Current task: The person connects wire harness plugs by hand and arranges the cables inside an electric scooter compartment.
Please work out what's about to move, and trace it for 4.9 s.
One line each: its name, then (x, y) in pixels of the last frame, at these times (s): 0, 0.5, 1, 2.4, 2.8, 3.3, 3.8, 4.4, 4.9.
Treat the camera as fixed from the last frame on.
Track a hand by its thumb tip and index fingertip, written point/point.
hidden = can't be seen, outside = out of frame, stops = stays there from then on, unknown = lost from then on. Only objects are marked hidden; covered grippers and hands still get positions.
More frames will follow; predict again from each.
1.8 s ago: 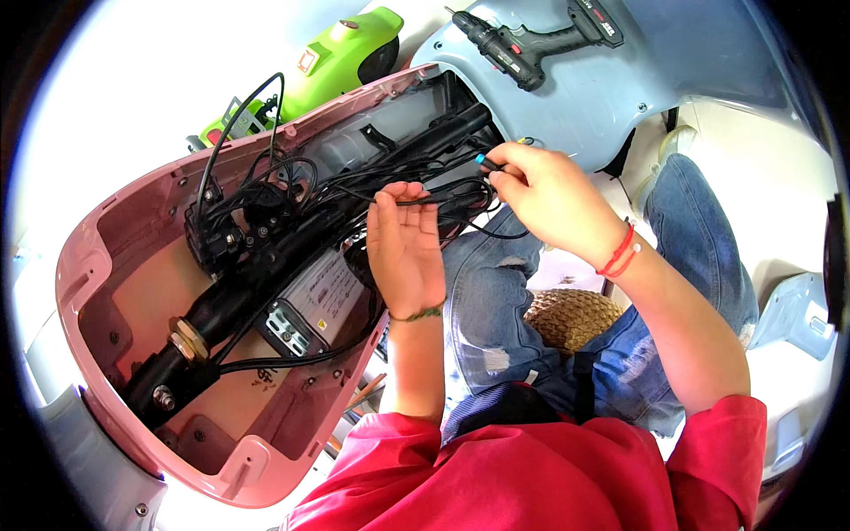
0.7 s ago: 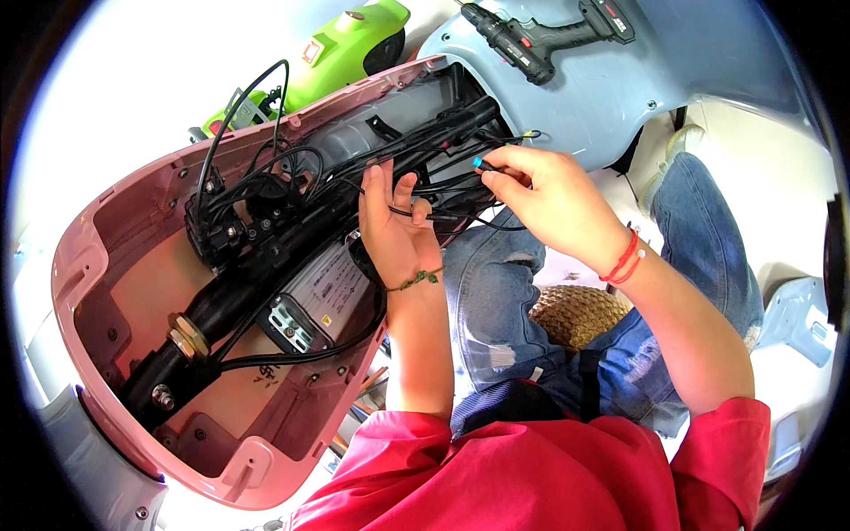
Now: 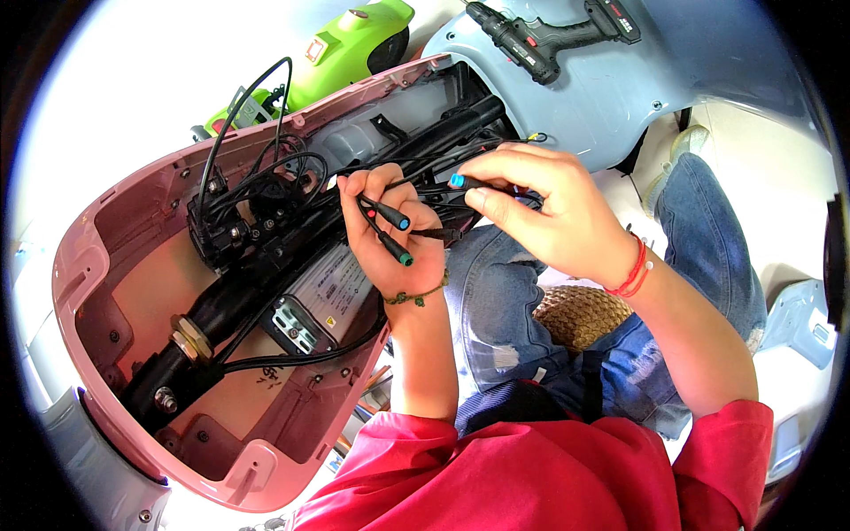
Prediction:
black cable with blue plug: (466, 183) (459, 221) (471, 248) (476, 278) (456, 257) (463, 238) (468, 232) (472, 222) (465, 221)
black cable with blue socket: (392, 216) (416, 213) (416, 247) (413, 251) (426, 247) (437, 233) (444, 229) (459, 218) (455, 219)
black cable with green socket: (396, 250) (428, 248) (431, 272) (423, 283) (437, 273) (447, 257) (452, 251) (468, 237) (463, 238)
left hand: (336, 183)/(348, 194) (359, 211)/(380, 205) (365, 233)/(406, 226) (366, 232)/(401, 234) (380, 233)/(413, 225) (402, 226)/(424, 223) (412, 225)/(426, 212) (427, 191)/(459, 210) (421, 195)/(460, 215)
right hand: (480, 191)/(473, 173) (473, 231)/(455, 211) (471, 259)/(452, 244) (473, 289)/(450, 272) (468, 266)/(466, 256) (475, 249)/(482, 244) (478, 243)/(494, 242) (481, 231)/(487, 229) (473, 234)/(482, 232)

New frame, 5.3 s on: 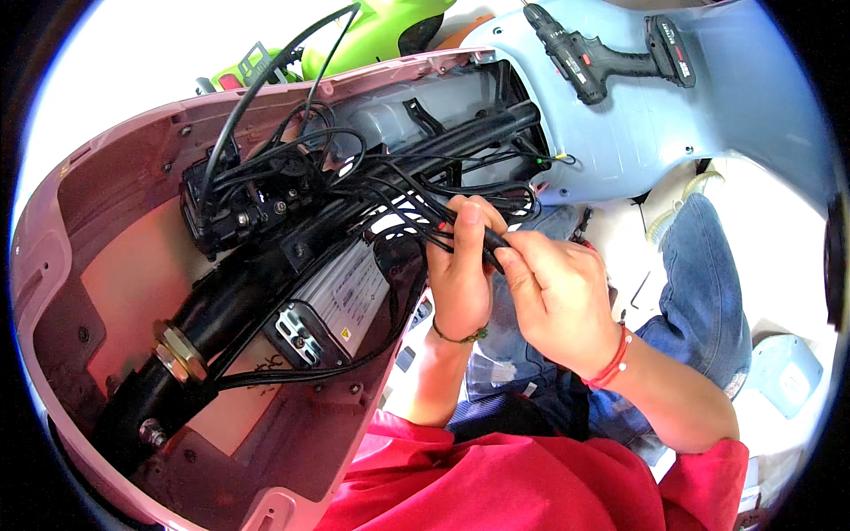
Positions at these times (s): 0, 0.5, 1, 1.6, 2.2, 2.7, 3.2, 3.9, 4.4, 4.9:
black cable with blue plug: (499, 243) (529, 161) hidden hidden hidden hidden hidden hidden hidden hidden
black cable with blue socket: (487, 236) (506, 154) hidden hidden hidden hidden hidden hidden hidden hidden
black cable with green socket: (494, 260) (498, 256) (467, 306) (468, 287) (490, 272) (470, 292) (513, 220) (476, 223) (499, 204) (499, 204)
black cable with red plug: hidden (529, 222) (529, 222) (512, 334) (559, 329) (538, 254) (549, 216) (487, 303) (465, 205) (460, 234)
black cable with red socket: hidden hidden hidden hidden hidden hidden (447, 217) (435, 198) (438, 212) (413, 225)
black cable with black socket: hidden (472, 267) hidden hidden hidden hidden (469, 271) (477, 262) (467, 268) (455, 280)
left hand: (466, 208)/(493, 235) (440, 227)/(471, 223) (396, 245)/(443, 241) (399, 231)/(440, 224) (401, 213)/(437, 213) (396, 224)/(427, 223) (419, 211)/(437, 188) (396, 202)/(419, 183) (409, 207)/(437, 198) (377, 218)/(404, 211)
right hand: (504, 256)/(511, 258) (546, 162)/(535, 165) (567, 129)/(558, 109) (542, 332)/(518, 308) (570, 273)/(539, 259) (586, 241)/(550, 199) (566, 216)/(554, 186) (494, 320)/(508, 301) (477, 220)/(478, 224) (482, 248)/(465, 233)

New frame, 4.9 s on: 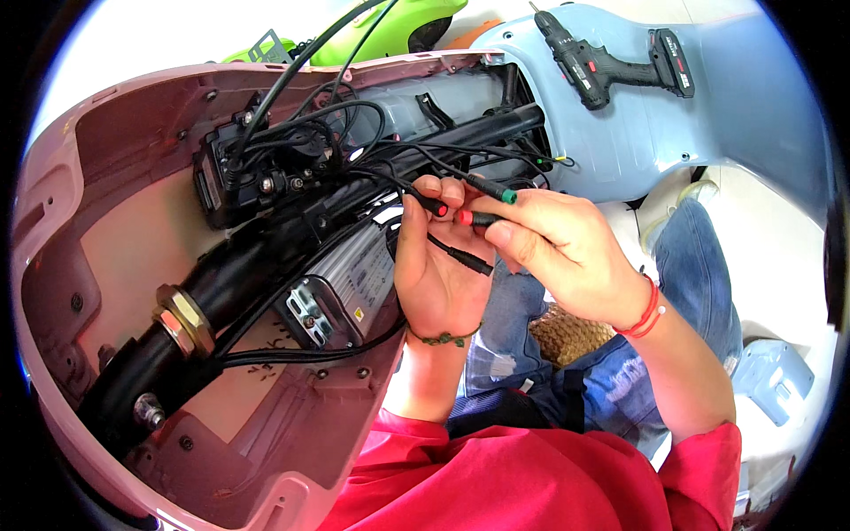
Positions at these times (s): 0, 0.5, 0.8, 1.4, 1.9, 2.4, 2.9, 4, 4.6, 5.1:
black cable with red plug: (477, 218) (498, 235) (516, 236) (489, 215) (496, 198) (495, 222) (479, 219) (474, 214) (482, 216) (493, 179)
black cable with red socket: (433, 206) (436, 209) (435, 212) (445, 209) (451, 206) (446, 214) (453, 216) (456, 208) (463, 207) (468, 171)
left hand: (396, 198)/(426, 192) (408, 206)/(438, 198) (397, 209)/(426, 196) (405, 211)/(445, 198) (423, 205)/(450, 196) (401, 212)/(438, 199) (424, 211)/(447, 201) (430, 204)/(458, 200) (431, 198)/(468, 196) (410, 204)/(459, 174)
right hand: (500, 230)/(482, 217) (505, 252)/(474, 234) (516, 251)/(485, 236) (519, 226)/(496, 193) (506, 220)/(507, 200) (503, 232)/(492, 218) (500, 233)/(501, 214) (486, 231)/(495, 216) (483, 226)/(495, 212) (511, 188)/(497, 179)

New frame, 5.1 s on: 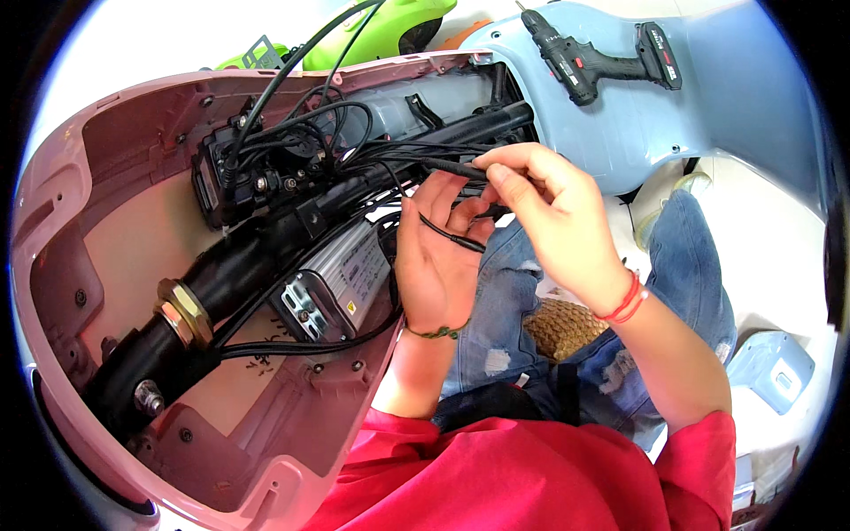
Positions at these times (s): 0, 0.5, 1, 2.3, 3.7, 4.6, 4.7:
black cable with black socket: (469, 244) (445, 266) (447, 283) (407, 283) (427, 255) (431, 263) (432, 263)
black cable with black plug: hidden hidden hidden (496, 252) (460, 273) stops
left hand: (400, 201)/(447, 171) (392, 216)/(395, 189) (418, 261)/(459, 270) (354, 254)/(420, 283) (379, 219)/(425, 259) (393, 237)/(426, 257) (395, 238)/(425, 256)
right hand: (497, 182)/(483, 174) (551, 174)/(541, 159) (555, 202)/(558, 194) (496, 263)/(499, 242) (466, 292)/(467, 272) stops

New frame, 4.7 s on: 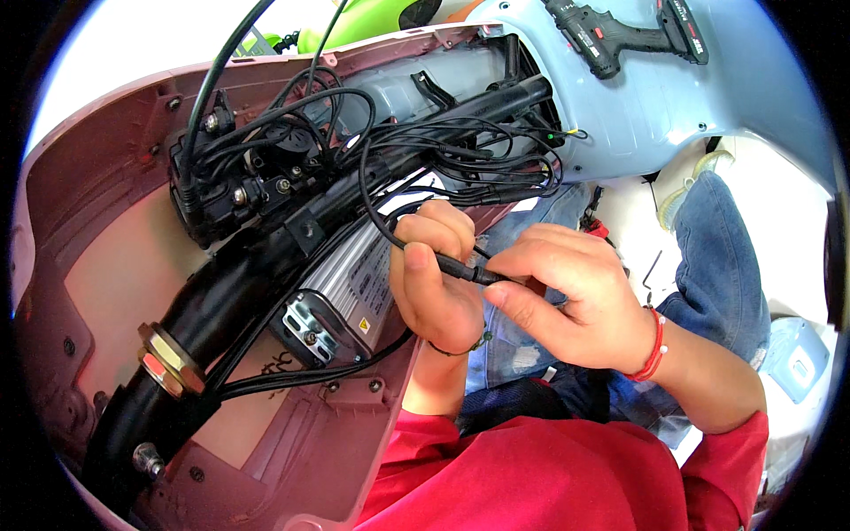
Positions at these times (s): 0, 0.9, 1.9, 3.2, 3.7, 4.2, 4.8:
black cable with black socket: (456, 268) (469, 244) (467, 232) (491, 214) (492, 204) (486, 191) hidden
black cable with black plug: (489, 277) (494, 257) (483, 243) (514, 227) (511, 217) (506, 204) hidden
left hand: (410, 243)/(447, 259) (430, 224)/(458, 239) (429, 202)/(459, 227) outside unknown
right hand: (498, 300)/(496, 279) (492, 282)/(507, 264) (483, 259)/(488, 243) (520, 252)/(514, 217) (505, 236)/(504, 208) (501, 223)/(500, 204) (549, 199)/(550, 190)

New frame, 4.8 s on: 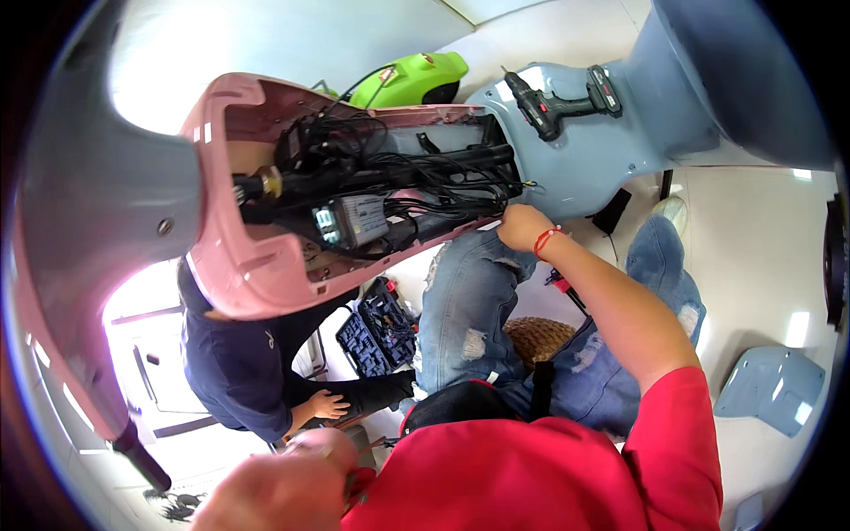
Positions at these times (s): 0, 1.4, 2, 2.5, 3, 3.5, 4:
green plug cable with yellow tag: (519, 185) hidden (527, 166) (541, 164) (561, 162) (525, 191) (550, 222)
left hand: (325, 432)/(325, 415) (482, 275)/(484, 263) (487, 280)/(487, 268) (484, 281)/(485, 270) (481, 277)/(482, 265) (485, 271)/(485, 254) (480, 265)/(480, 246)
right hand: (503, 228)/(509, 226) (494, 186)/(491, 198) (518, 171)/(516, 171) (525, 167)/(527, 173) (581, 141)/(567, 152) (548, 180)/(525, 169) (546, 190)/(536, 190)

